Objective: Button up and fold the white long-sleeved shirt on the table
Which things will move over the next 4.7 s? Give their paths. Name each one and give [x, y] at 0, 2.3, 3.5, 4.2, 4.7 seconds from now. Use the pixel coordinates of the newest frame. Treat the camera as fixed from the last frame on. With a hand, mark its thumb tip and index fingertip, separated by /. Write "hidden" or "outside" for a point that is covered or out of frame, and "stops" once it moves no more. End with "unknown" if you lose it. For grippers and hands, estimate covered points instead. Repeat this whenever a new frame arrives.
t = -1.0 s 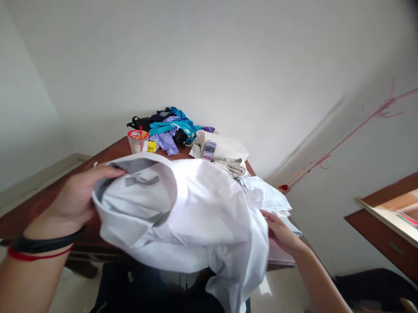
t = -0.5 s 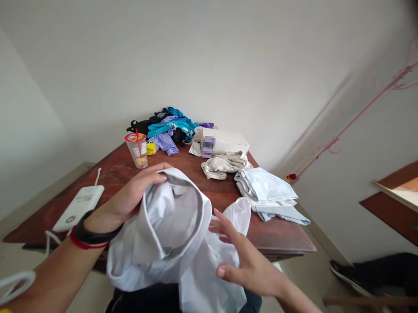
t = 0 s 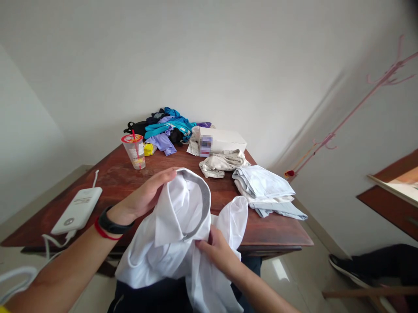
white long-sleeved shirt: [183, 243] [225, 250] [211, 223] [209, 224] [212, 227]
left hand: [179, 175]/[185, 174] [142, 157]/[143, 166] [178, 229]/[170, 235] [150, 230]/[146, 218] [135, 217]/[133, 218]
right hand: [194, 243]/[192, 234] [326, 173]/[321, 167] [199, 197]/[195, 199] [199, 191]/[199, 193] [200, 191]/[200, 193]

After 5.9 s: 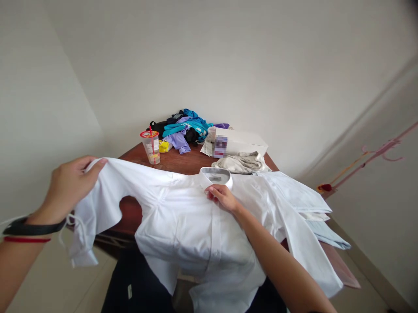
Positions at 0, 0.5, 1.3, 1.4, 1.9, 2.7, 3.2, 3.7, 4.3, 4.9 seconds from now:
white long-sleeved shirt: [212, 233] [213, 237] [215, 236] [212, 231] [208, 228] [210, 227] [210, 225] [210, 221] [216, 222] [216, 224]
left hand: [106, 163]/[104, 166] [174, 168]/[178, 170] [195, 189]/[194, 188] [196, 189]/[193, 189] [193, 182]/[183, 185] [187, 181]/[193, 178] [195, 207]/[206, 205] [200, 198]/[204, 201] [183, 163]/[183, 169] [180, 173]/[194, 173]
right hand: [209, 188]/[205, 193] [207, 191]/[203, 194] [208, 193]/[209, 190] [208, 195]/[209, 190] [213, 196]/[203, 195] [206, 201]/[206, 201] [206, 198]/[207, 197] [207, 196]/[208, 194] [209, 194]/[210, 197] [207, 211]/[199, 199]

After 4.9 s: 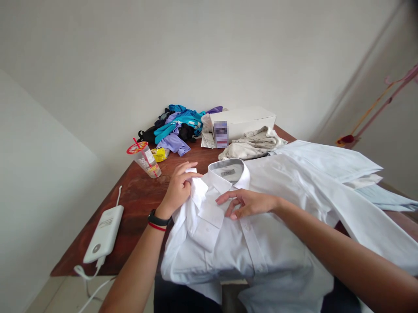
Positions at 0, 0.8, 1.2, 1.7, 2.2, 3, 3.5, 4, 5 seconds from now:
white long-sleeved shirt: [248, 233] [239, 233] [237, 231] [240, 231] [242, 232] [228, 248] [259, 231] [265, 245] [289, 295]
left hand: [185, 182]/[201, 177] [184, 174]/[188, 169] [186, 171]/[188, 168] [193, 173]/[184, 162] [198, 180]/[198, 173] [218, 204]/[209, 175] [196, 178]/[200, 173] [209, 188]/[209, 182] [204, 195]/[212, 184]
right hand: [232, 220]/[217, 206] [227, 207]/[227, 203] [237, 179]/[246, 177] [250, 167]/[253, 164] [255, 167]/[254, 162] [206, 219]/[206, 209] [354, 181]/[334, 172] unknown

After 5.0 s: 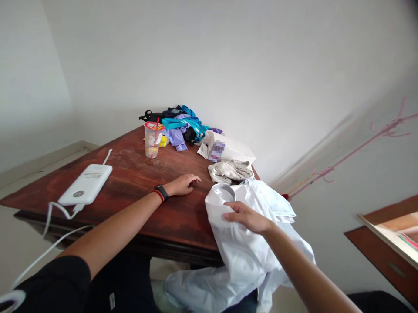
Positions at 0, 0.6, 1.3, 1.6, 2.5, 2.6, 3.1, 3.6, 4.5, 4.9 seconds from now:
white long-sleeved shirt: [245, 248] [222, 252] [279, 235] [264, 223] [191, 245] [193, 247] [194, 239] [187, 222] [195, 229] [197, 226]
right hand: [224, 217]/[224, 221] [255, 234]/[240, 230] [369, 209]/[378, 212] [368, 187]/[361, 180] [253, 218]/[251, 217] [252, 218]/[252, 218] [226, 208]/[226, 207] [226, 191]/[221, 183] [220, 195]/[218, 186] [221, 179]/[218, 188]

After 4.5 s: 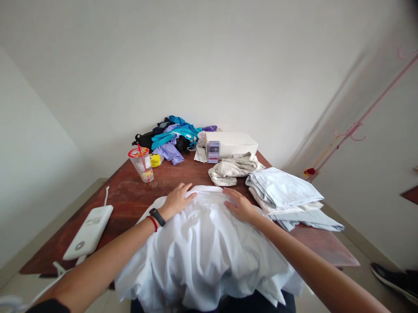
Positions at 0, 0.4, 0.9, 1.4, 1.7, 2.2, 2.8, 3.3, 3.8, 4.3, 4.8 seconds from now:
white long-sleeved shirt: [206, 248] [207, 243] [208, 228] [204, 239] [203, 238] [199, 241] [202, 245] [203, 243] [203, 242] [200, 250] [199, 238]
left hand: [197, 192]/[193, 186] [201, 188]/[194, 194] [197, 164]/[195, 161] [166, 197]/[166, 194] [164, 189]/[160, 195] [159, 188]/[156, 181] [208, 221]/[208, 202] [213, 212]/[209, 194] [218, 216]/[212, 196] [265, 243]/[266, 207] [255, 227]/[261, 208]
right hand: [225, 202]/[221, 192] [222, 184]/[222, 194] [224, 168]/[223, 163] [224, 182]/[224, 179] [223, 183]/[227, 183] [219, 180]/[224, 181] [226, 226]/[223, 209] [274, 222]/[269, 221] [283, 250]/[279, 241] [287, 205]/[286, 203] [285, 233]/[284, 222]

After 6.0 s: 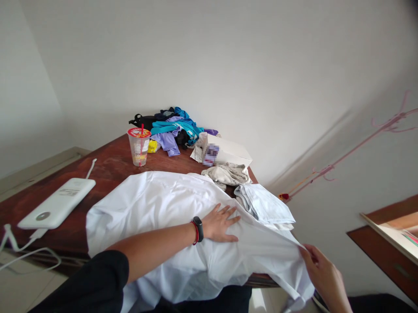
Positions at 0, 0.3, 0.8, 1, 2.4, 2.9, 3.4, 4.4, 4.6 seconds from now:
white long-sleeved shirt: [180, 226] [180, 227] [182, 228] [183, 229] [187, 229] [190, 234] [186, 229] [182, 229] [183, 227]
left hand: [241, 243]/[242, 217] [240, 243]/[242, 214] [241, 229]/[243, 206] [232, 208]/[232, 195] [245, 197]/[240, 198] [244, 198]/[240, 199] [258, 216]/[257, 220] [237, 240]/[229, 228] [231, 252]/[226, 236]
right hand: [301, 247]/[300, 249] [303, 266]/[303, 271] [326, 251]/[325, 257] [329, 251]/[328, 259] [316, 283]/[312, 279] [338, 281]/[330, 273] [277, 215]/[272, 210] [252, 206]/[246, 202] [253, 206]/[247, 203]

